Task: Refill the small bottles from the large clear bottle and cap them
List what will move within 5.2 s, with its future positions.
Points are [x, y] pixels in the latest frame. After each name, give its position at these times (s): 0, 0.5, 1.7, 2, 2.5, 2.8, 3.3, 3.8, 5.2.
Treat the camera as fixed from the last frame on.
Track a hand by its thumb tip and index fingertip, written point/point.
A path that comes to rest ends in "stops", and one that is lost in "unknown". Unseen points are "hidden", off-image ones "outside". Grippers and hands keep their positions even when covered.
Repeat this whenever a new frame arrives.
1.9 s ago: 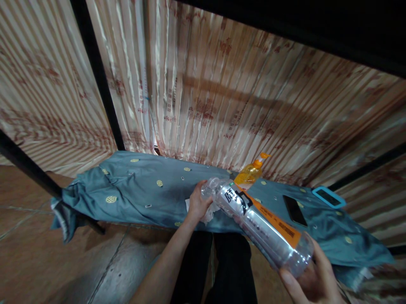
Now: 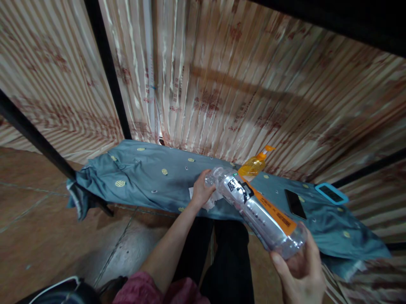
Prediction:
right hand: [269, 246]/[303, 225] [270, 243]/[301, 227] [275, 240]/[308, 219] [276, 238]/[310, 216] stops

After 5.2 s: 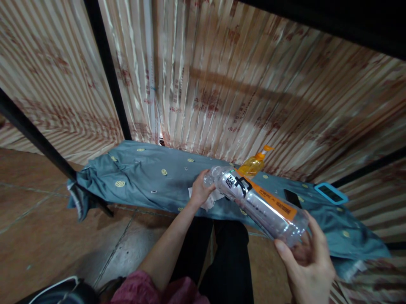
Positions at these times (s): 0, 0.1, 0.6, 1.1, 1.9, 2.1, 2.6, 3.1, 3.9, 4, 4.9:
right hand: [273, 235]/[307, 213] [273, 235]/[306, 213] [274, 235]/[307, 212] [272, 233]/[305, 212] [273, 233]/[306, 211] [272, 233]/[305, 212] [274, 232]/[307, 210] [274, 231]/[306, 210] [274, 230]/[307, 209] [275, 229]/[307, 209] [276, 227]/[306, 205]

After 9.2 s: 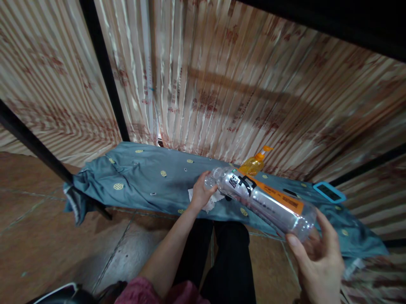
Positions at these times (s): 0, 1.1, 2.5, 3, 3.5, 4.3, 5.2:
right hand: [284, 229]/[314, 209] [286, 224]/[312, 204] [289, 221]/[309, 200] [288, 221]/[310, 199] [288, 220]/[310, 198] stops

